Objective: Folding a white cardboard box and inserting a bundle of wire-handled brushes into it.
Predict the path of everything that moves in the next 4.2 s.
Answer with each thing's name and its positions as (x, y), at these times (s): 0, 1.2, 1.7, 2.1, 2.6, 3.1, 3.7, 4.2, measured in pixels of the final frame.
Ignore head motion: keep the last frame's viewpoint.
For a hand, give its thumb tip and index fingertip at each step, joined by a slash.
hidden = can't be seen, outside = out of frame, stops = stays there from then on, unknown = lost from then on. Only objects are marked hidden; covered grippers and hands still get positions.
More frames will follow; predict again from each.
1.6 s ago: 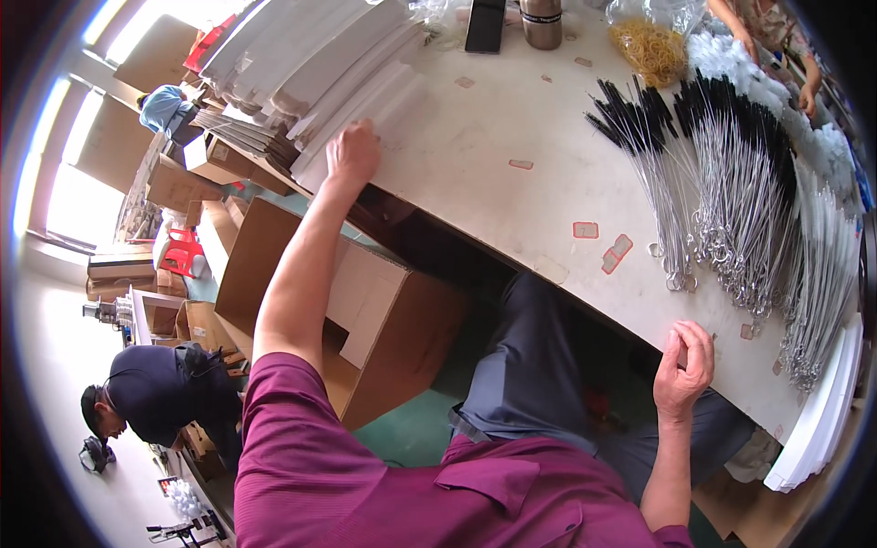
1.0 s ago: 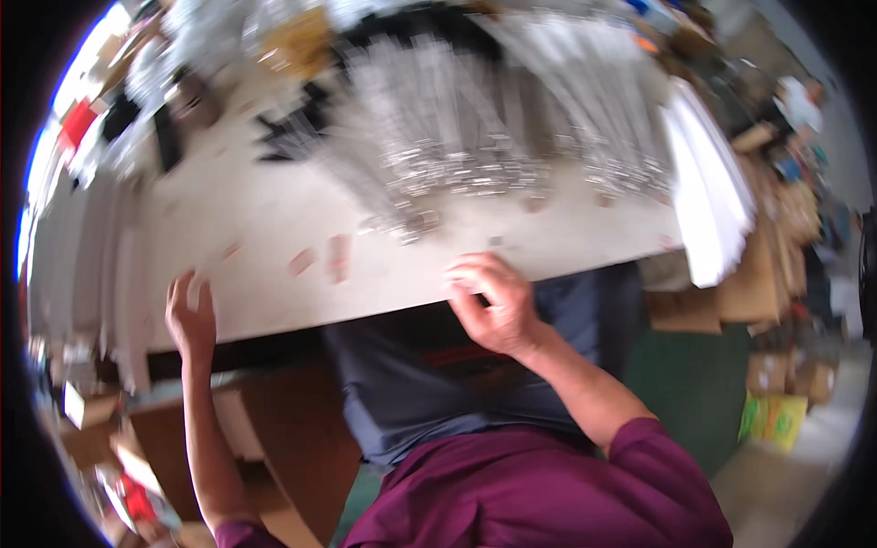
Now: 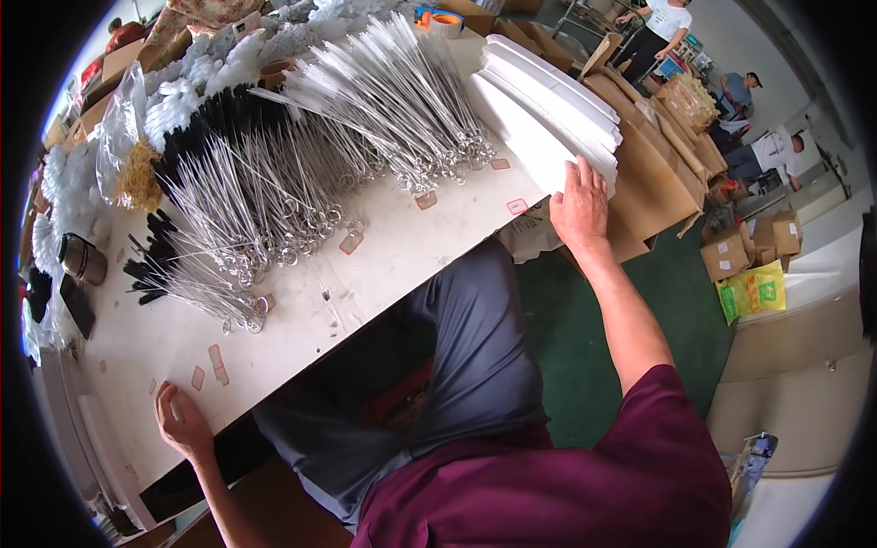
long white cardboard box: (522, 134) (267, 384) (276, 380) (276, 383) (279, 381) (281, 382) (295, 365) (290, 350)
left hand: (174, 396)/(170, 389) (313, 379)/(282, 327) (312, 370)/(283, 328) (309, 377)/(286, 332) (313, 382)/(290, 340) (327, 371)/(304, 332) (312, 387)/(283, 342) (292, 385)/(259, 346)
right hand: (561, 192)/(570, 162) (361, 329)/(339, 296) (341, 342)/(344, 311) (336, 337)/(336, 327) (338, 340)/(335, 332) (334, 354)/(314, 316) (332, 367)/(304, 327) (331, 351)/(301, 314)

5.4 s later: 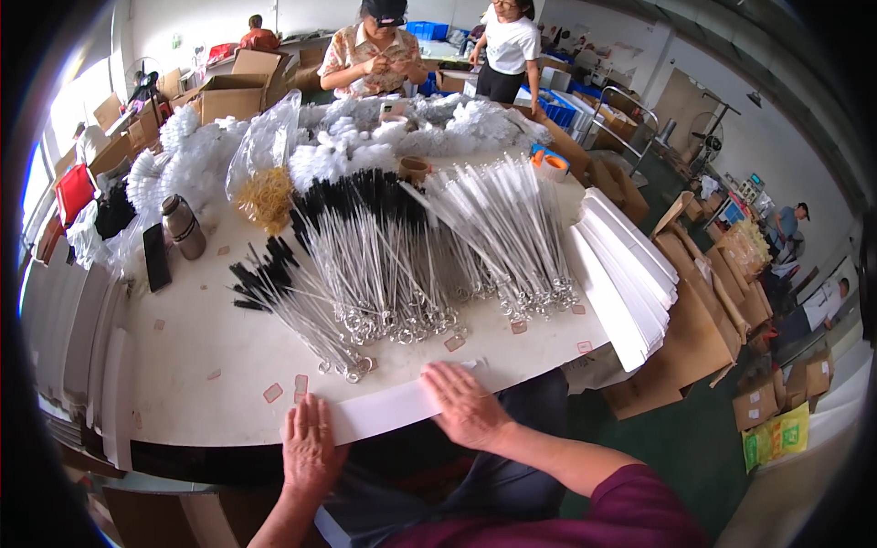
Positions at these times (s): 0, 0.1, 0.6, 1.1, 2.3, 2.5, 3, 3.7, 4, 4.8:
long white cardboard box: (384, 410) (377, 412) (385, 427) (372, 443) (381, 485) (385, 495) (387, 492) (389, 510) (384, 508) (372, 494)
left hand: (350, 442)/(324, 403) (338, 443)/(311, 406) (393, 437)/(382, 404) (400, 453)/(375, 418) (424, 455)/(396, 413) (424, 459)/(400, 418) (420, 455)/(399, 425) (425, 465)/(393, 440) (426, 462)/(392, 431) (424, 469)/(404, 444)
right hand: (431, 414)/(425, 375) (439, 414)/(441, 371) (452, 413)/(437, 395) (445, 419)/(446, 393) (424, 433)/(420, 431) (419, 443)/(422, 446) (416, 447)/(418, 435) (412, 457)/(416, 453) (414, 449)/(417, 448) (422, 438)/(425, 444)

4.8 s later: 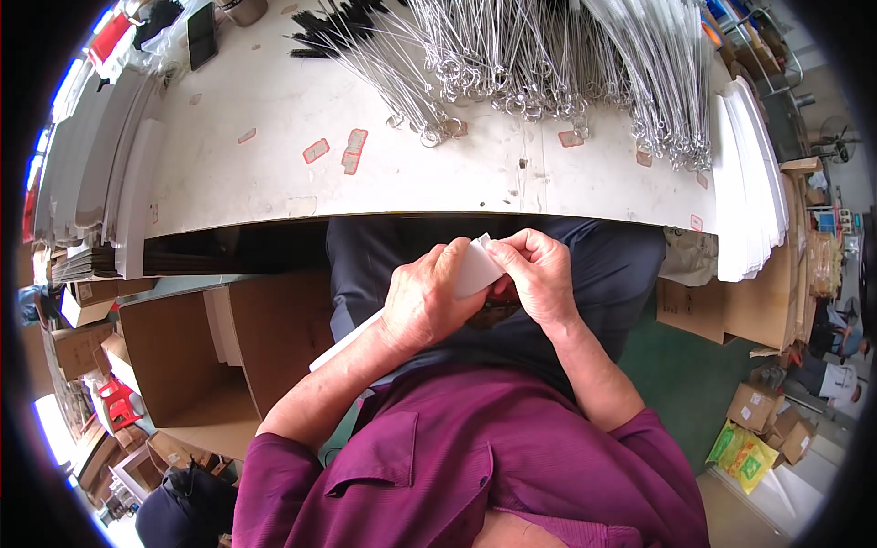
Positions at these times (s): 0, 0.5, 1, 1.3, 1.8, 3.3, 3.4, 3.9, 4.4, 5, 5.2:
long white cardboard box: (411, 304) (416, 300) (433, 289) (429, 293) (262, 210) (168, 130) stops
bundle of black-bristled wire brushes: hidden hidden hidden hidden hidden hidden (331, 40) (220, 5) (140, 29) outside outside
left hand: (478, 285)/(467, 245) (480, 288)/(467, 244) (476, 282)/(461, 236) (475, 283)/(460, 236) (315, 222)/(314, 172) (369, 93)/(364, 93) (357, 77)/(358, 80) (170, 54)/(186, 43) unknown
right hand: (492, 243)/(492, 253) (491, 248)/(494, 254) (472, 273)/(479, 236) (471, 271)/(475, 237) (512, 185)/(513, 176) (415, 136)/(404, 105) (402, 127)/(387, 94) (404, 110)/(393, 76) (400, 104)/(397, 69) (367, 126)/(363, 93) (359, 121)/(349, 82)

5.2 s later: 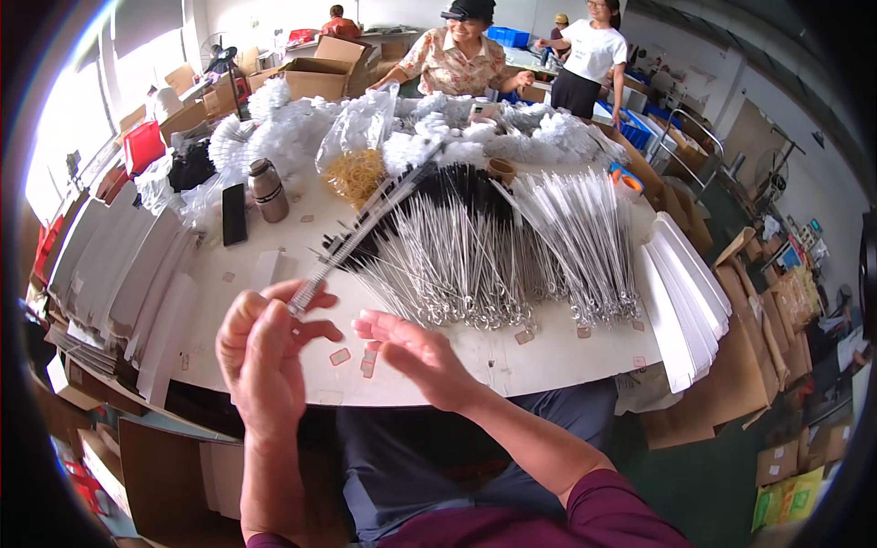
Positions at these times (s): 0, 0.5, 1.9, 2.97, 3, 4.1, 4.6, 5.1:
bundle of black-bristled wire brushes: (367, 226) (529, 302) (630, 312) (628, 311) (629, 311) (590, 265) (606, 249) (485, 359)
bunch of white-bristled wire brushes: hidden hidden hidden (529, 245) (530, 245) (505, 207) (508, 311) (488, 394)
left hand: (272, 304)/(287, 324) (436, 356)/(437, 374) (535, 380)/(539, 369) (549, 267)/(545, 276) (549, 264)/(546, 273) (501, 232)/(504, 243) (463, 340)/(462, 352) (450, 384)/(445, 385)
right hand: (384, 347)/(370, 313) (516, 316)/(481, 294) (619, 323)/(601, 323) (617, 329)/(599, 332) (617, 329)/(599, 333) (586, 265)/(570, 273) (604, 267)/(584, 278) (513, 385)/(508, 405)

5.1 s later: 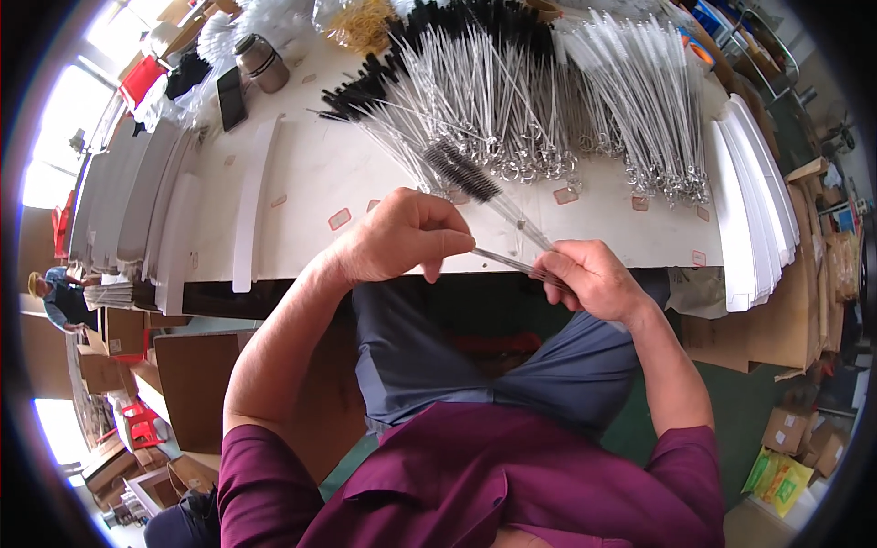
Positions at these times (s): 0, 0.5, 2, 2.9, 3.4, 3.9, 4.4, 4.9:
long white cardboard box: (254, 201) (254, 201) (254, 201) (254, 201) (254, 201) (254, 201) (254, 201) (233, 194)
bundle of black-bristled wire brushes: (514, 219) (526, 234) (510, 263) (500, 270) (506, 269) (483, 277) (503, 244) (460, 270)
bunch of white-bristled wire brushes: (514, 264) (528, 266) (514, 287) (501, 277) (511, 278) (490, 286) (509, 252) (465, 277)
left hand: (464, 248)/(460, 250) (448, 206)/(458, 215) (441, 226)/(439, 234) (420, 211)/(420, 215) (443, 258)/(453, 247) (483, 266)/(496, 277) (331, 235)/(313, 221) (236, 220)/(229, 230)
right hand: (546, 256)/(539, 282) (551, 276)/(537, 301) (535, 302)/(523, 317) (530, 309)/(519, 317) (537, 301)/(531, 324) (514, 313)/(504, 342) (537, 284)/(525, 276) (495, 303)/(488, 297)

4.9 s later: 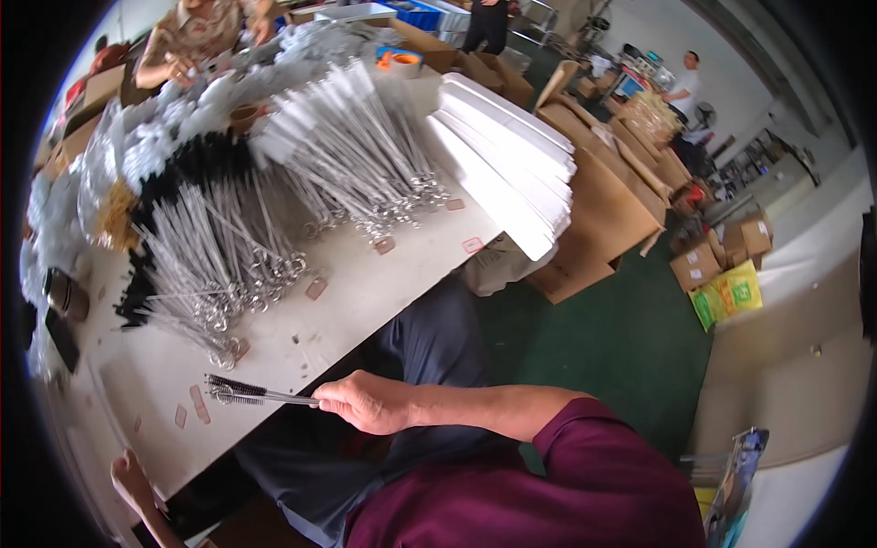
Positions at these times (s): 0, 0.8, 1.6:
long white cardboard box: (110, 425) (128, 406) (135, 401)
left hand: (126, 448)/(127, 459) (137, 400)/(138, 378) (150, 387)/(166, 370)

